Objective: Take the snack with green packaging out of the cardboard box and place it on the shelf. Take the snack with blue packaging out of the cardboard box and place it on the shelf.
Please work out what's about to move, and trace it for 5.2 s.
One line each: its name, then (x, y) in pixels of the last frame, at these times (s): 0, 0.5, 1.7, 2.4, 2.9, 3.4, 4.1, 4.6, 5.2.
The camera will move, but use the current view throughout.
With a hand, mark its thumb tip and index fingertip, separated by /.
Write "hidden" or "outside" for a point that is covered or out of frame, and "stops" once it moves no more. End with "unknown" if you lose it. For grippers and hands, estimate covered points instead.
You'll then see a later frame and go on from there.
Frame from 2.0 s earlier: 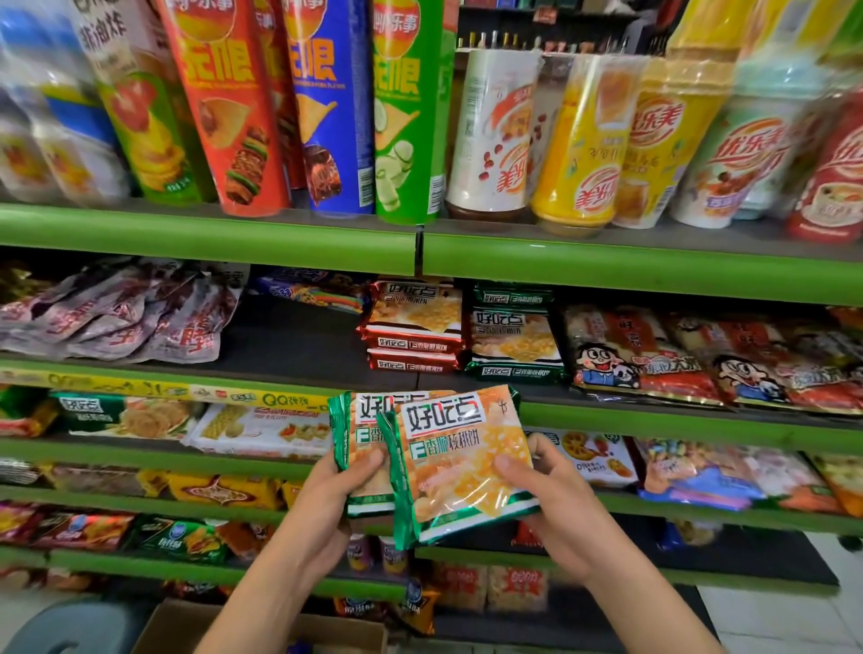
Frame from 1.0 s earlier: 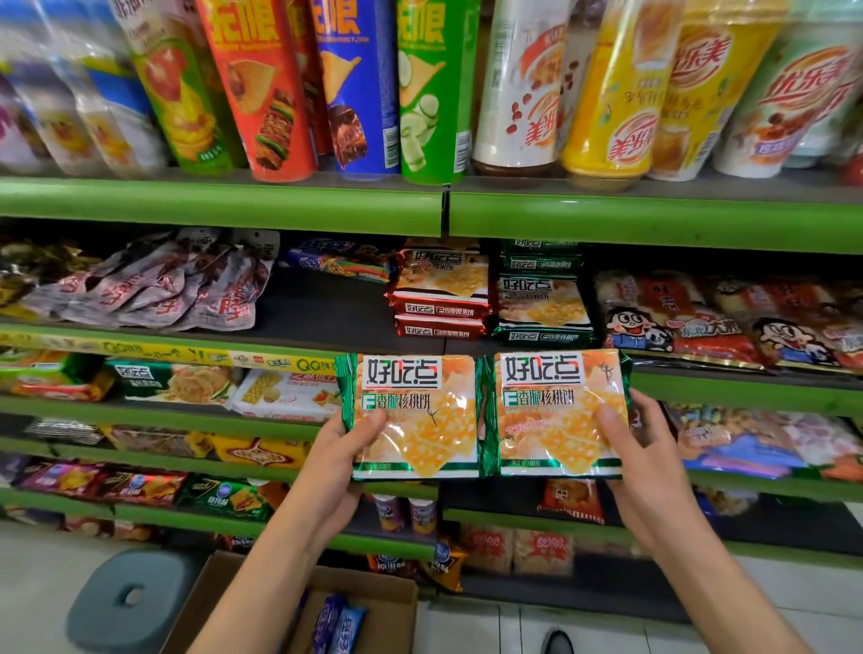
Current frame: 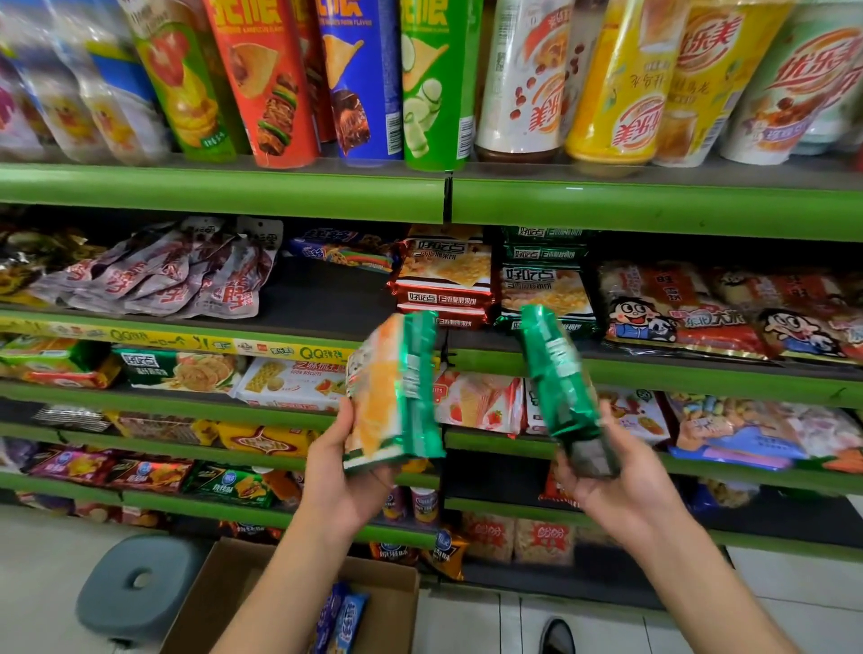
green walnut biscuit pack: (392, 390) hidden (565, 355) (569, 264) (562, 267) (555, 265) (558, 264) (558, 264) hidden
green walnut biscuit pack: (566, 388) hidden (558, 422) (557, 303) (549, 305) (547, 303) (560, 304) (560, 304) hidden

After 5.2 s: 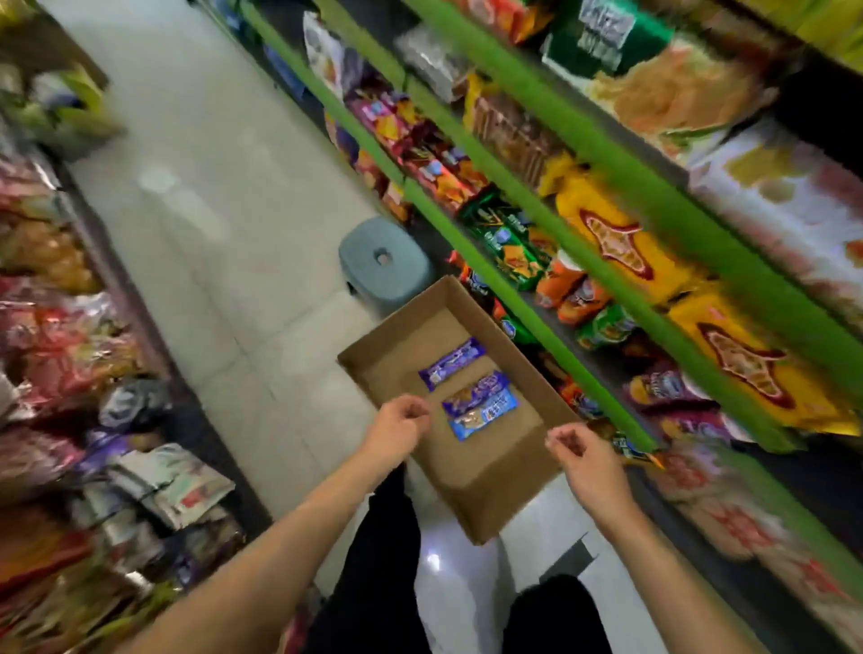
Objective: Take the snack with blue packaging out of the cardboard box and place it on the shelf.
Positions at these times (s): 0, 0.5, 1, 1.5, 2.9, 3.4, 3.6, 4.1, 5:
dark blue cookie pack: (452, 363) (452, 363) (457, 358) (469, 383) hidden hidden (472, 391) (478, 307) hidden
dark blue cookie pack: (475, 394) (475, 394) (479, 393) (482, 404) (466, 421) (461, 408) (459, 390) (461, 318) outside
light blue cookie pack: (484, 413) (484, 413) (484, 413) (484, 413) (505, 434) (484, 414) (484, 395) (500, 305) outside
left hand: (421, 430)/(430, 421) (436, 387)/(439, 386) (454, 373)/(446, 361) (470, 392)/(462, 381) (471, 418)/(472, 414) (463, 405)/(469, 408) (459, 384)/(469, 390) (459, 293)/(485, 314) outside
right hand: (548, 446)/(547, 447) (492, 404)/(490, 405) (474, 395)/(475, 402) (474, 405)/(477, 404) (501, 429)/(510, 438) (475, 420)/(487, 405) (475, 404)/(482, 384) (459, 310)/(489, 277) unknown

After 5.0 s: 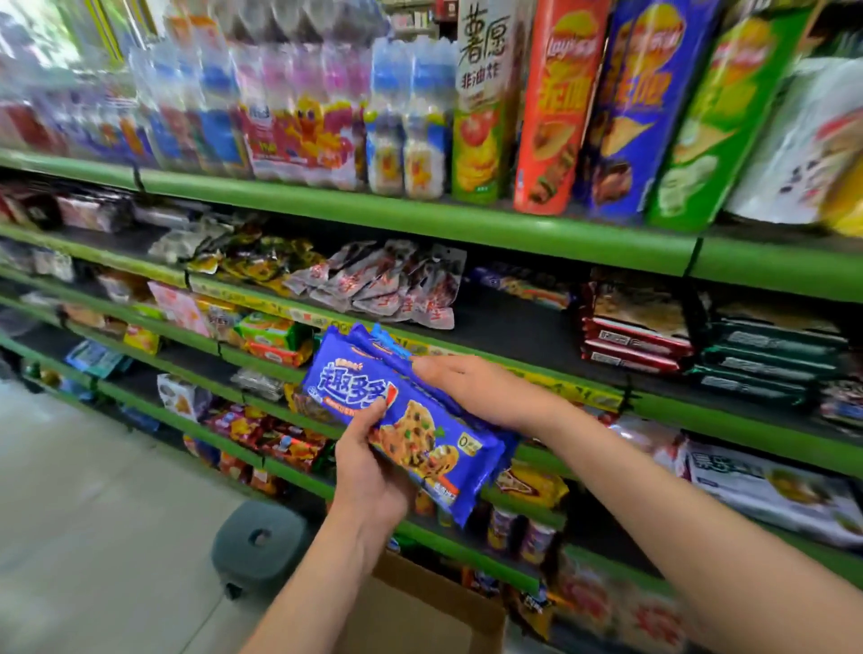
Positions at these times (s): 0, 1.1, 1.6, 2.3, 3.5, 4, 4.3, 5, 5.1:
dark blue cookie pack: hidden (354, 329) (345, 328) (362, 337) (367, 330) (372, 329) (374, 333) (371, 327) (375, 326)
dark blue cookie pack: (401, 419) (328, 348) (321, 342) (339, 347) (344, 344) (351, 343) (351, 347) (349, 343) (353, 340)
light blue cookie pack: (398, 349) (371, 308) (367, 300) (386, 312) (388, 307) (393, 307) (393, 311) (387, 304) (391, 302)
dark blue cookie pack: (522, 285) (512, 282) (509, 280) (514, 294) (515, 295) (518, 283) (511, 279) (509, 277) (502, 275)
left hand: (393, 402)/(416, 383) (314, 336)/(328, 318) (306, 329)/(323, 314) (327, 330)/(346, 318) (333, 327)/(352, 316) (339, 326)/(360, 318) (336, 333)/(357, 318) (336, 325)/(356, 317) (341, 322)/(362, 314)
right hand: (411, 369)/(404, 362) (513, 286)/(521, 268) (529, 311)/(532, 288) (550, 327)/(534, 281) (547, 312)/(533, 281) (533, 314)/(528, 276) (523, 282)/(533, 275) (516, 290)/(519, 269) (495, 287)/(495, 272)

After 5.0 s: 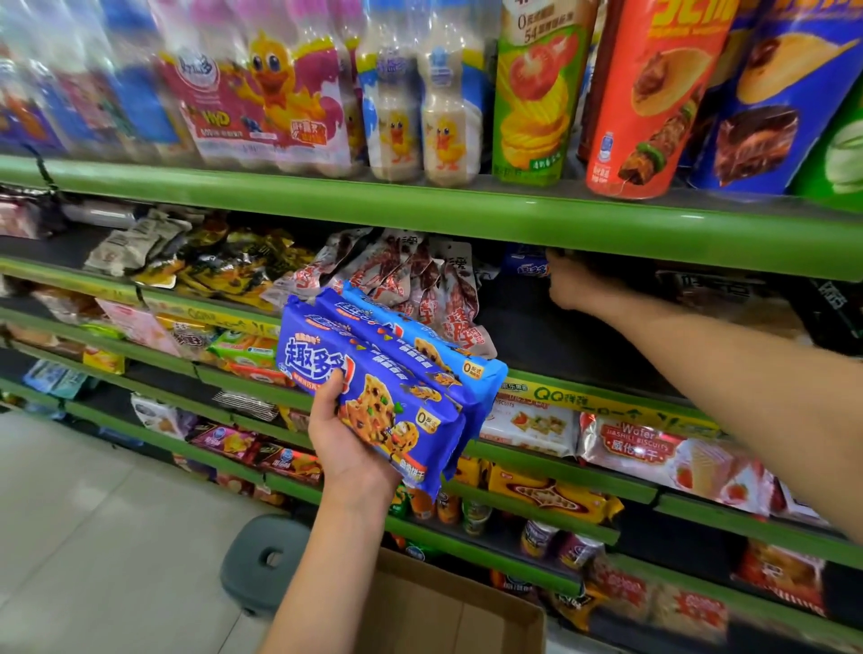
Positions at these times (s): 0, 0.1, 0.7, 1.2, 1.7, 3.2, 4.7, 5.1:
dark blue cookie pack: (394, 367) (400, 367) hidden hidden hidden hidden (327, 366) (324, 369)
dark blue cookie pack: (367, 392) (371, 392) (424, 374) (424, 370) (421, 371) (408, 351) (555, 286) (548, 292)
light blue cookie pack: (419, 342) (427, 341) (423, 323) (420, 308) (412, 312) hidden (348, 312) (346, 313)
dark blue cookie pack: (542, 264) (537, 266) (564, 268) stops
left hand: (346, 369)/(373, 356) (354, 368)/(380, 351) (428, 342)/(454, 335) (349, 364)/(410, 327) (432, 387)/(434, 356) (430, 367)/(437, 349) (346, 374)/(333, 344) (341, 377)/(329, 343)
right hand: (555, 281)/(555, 253) (533, 283)/(529, 261) (475, 401)/(499, 368) (505, 357)/(505, 345) (509, 335)/(513, 325) (477, 406)/(489, 342) (564, 303)/(547, 274) (576, 316)/(535, 282)

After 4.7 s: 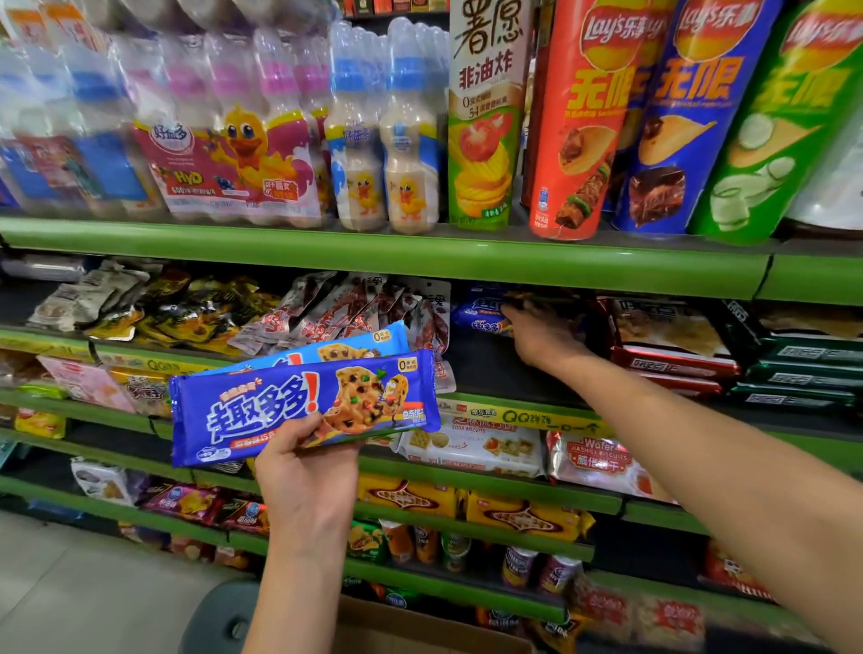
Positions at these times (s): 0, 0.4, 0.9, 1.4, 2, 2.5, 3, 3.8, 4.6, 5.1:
dark blue cookie pack: (305, 406) (303, 409) (295, 416) (284, 420) (331, 411) (394, 403) (413, 404) (418, 397) (480, 333) (513, 338)
light blue cookie pack: (324, 352) (322, 353) (313, 358) (300, 360) (339, 362) (394, 361) (397, 362) hidden (350, 390) (344, 387)
left hand: (324, 412)/(309, 384) (320, 415)/(305, 383) (307, 422)/(294, 396) (297, 423)/(286, 394) (350, 416)/(343, 399) (411, 402)/(404, 379) (447, 426)/(424, 384) (446, 418)/(430, 387) (380, 394)/(374, 388) (370, 395)/(366, 388)
right hand: (521, 331)/(504, 305) (533, 342)/(495, 313) (529, 331)/(506, 312) (408, 378)/(406, 345) (436, 337)/(421, 339) (457, 445)/(446, 358) (480, 431)/(464, 355) (484, 430)/(468, 356) (522, 374)/(500, 311) (550, 357)/(532, 320)

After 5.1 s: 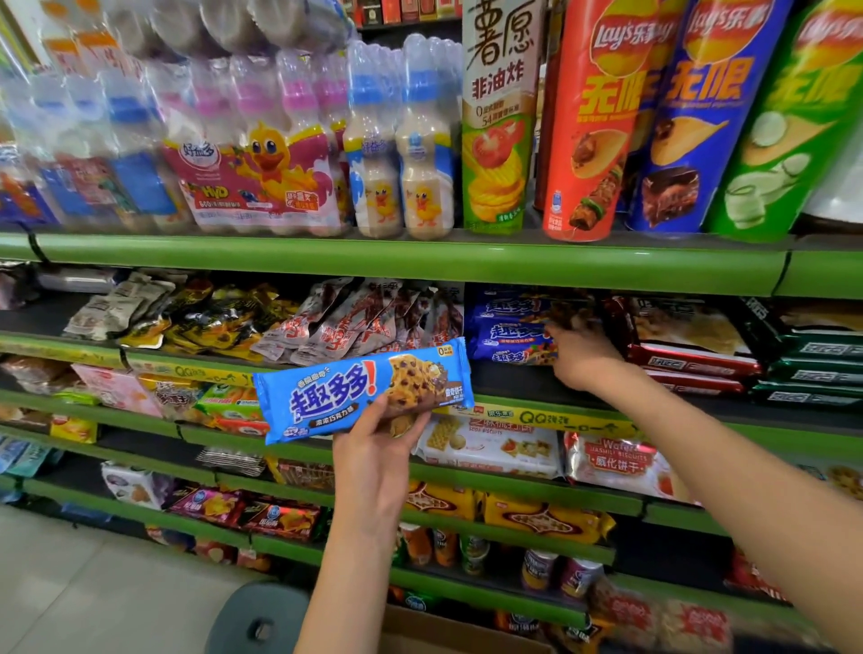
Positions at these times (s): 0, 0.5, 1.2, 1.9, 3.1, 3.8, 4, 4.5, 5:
light blue cookie pack: (364, 390) (366, 388) (384, 389) (430, 380) (477, 374) (534, 365) stops
left hand: (389, 397)/(385, 391) (391, 396)/(381, 381) (406, 395)/(395, 382) (433, 401)/(421, 378) (410, 412)/(380, 351) (487, 373)/(480, 367) (486, 371)/(475, 362) (483, 383)/(491, 349) (500, 403)/(507, 355)
right hand: (566, 358)/(547, 321) (569, 365)/(518, 330) (533, 360)/(508, 335) (497, 412)/(487, 341) (541, 405)/(534, 333) (597, 383)/(585, 356) (600, 385)/(585, 366) (592, 414)/(588, 369) (585, 425)/(584, 372)

